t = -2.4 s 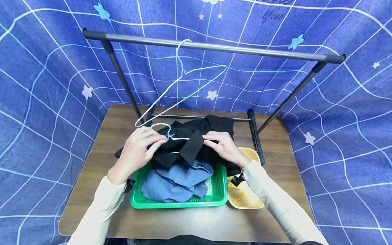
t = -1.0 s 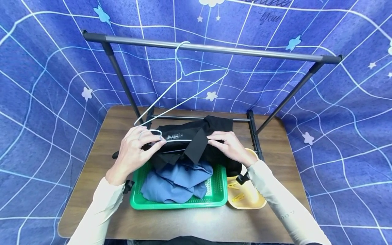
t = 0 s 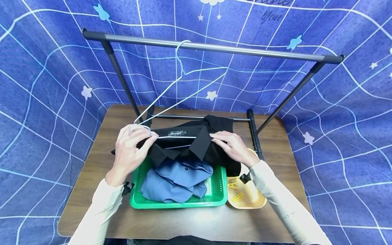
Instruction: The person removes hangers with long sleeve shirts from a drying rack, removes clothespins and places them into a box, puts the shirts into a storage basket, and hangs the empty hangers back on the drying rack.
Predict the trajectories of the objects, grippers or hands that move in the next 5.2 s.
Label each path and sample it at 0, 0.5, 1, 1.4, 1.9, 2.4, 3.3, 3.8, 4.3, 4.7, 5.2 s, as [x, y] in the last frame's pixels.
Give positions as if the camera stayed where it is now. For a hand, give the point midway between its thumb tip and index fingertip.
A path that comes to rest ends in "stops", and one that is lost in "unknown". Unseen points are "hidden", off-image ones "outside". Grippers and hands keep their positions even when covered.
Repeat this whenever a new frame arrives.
light blue wire hanger: [154, 139] [152, 138] [150, 137] [148, 137] [150, 138] [148, 138] [153, 140] [157, 139] [158, 142] [163, 142] [166, 144]
left hand: [152, 136] [151, 135] [148, 134] [148, 133] [149, 135] [147, 134] [153, 137] [156, 137] [158, 138] [147, 142] [144, 152]
right hand: [207, 138] [211, 137] [212, 139] [213, 142] [212, 145] [210, 148] [214, 132] [199, 137] [198, 139] [199, 141] [202, 143]

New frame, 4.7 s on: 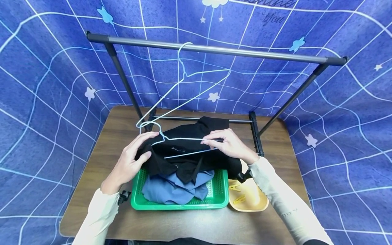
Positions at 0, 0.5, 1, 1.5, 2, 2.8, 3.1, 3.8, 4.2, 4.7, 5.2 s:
light blue wire hanger: [165, 144] [168, 145] [179, 144] [198, 142] [208, 144] [234, 128] [248, 117] [271, 101] [274, 94] [274, 85] [269, 88]
left hand: [148, 143] [146, 153] [146, 155] [148, 157] [148, 160] [151, 171] [149, 158] [119, 115] [126, 106] [132, 105] [134, 105]
right hand: [201, 143] [203, 145] [214, 145] [231, 146] [241, 149] [263, 150] [273, 143] [292, 133] [297, 128] [298, 120] [290, 120]

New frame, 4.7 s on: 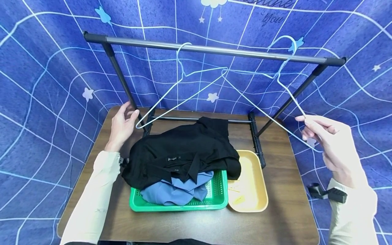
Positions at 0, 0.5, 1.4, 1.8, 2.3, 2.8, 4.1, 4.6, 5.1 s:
light blue wire hanger: [274, 86] [269, 89] [261, 92] [258, 89] stops
left hand: [130, 105] [132, 106] [133, 107] [132, 115] [146, 135] [159, 141] [162, 144] [169, 177] [174, 182]
right hand: [297, 121] [290, 120] [284, 122] [291, 119] [245, 136] [202, 137] [192, 141] [179, 168] [181, 174]

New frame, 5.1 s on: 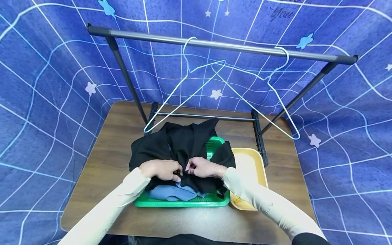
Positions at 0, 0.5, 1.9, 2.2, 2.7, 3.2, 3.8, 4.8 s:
left hand: [176, 179] [171, 165] [144, 135] [151, 133] [165, 158] [170, 178] [173, 171] [179, 130]
right hand: [183, 172] [187, 157] [186, 135] [189, 132] [187, 154] [187, 179] [185, 173] [214, 138]

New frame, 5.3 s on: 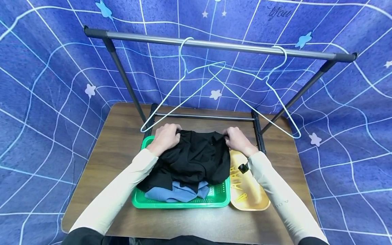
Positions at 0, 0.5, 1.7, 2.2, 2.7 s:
black long sleeve shirt: [189, 159] [187, 163] [185, 171] [186, 168] [185, 168]
left hand: [177, 132] [175, 151] [181, 169] [180, 160] [167, 170]
right hand: [221, 139] [203, 149] [190, 167] [190, 159] [191, 166]

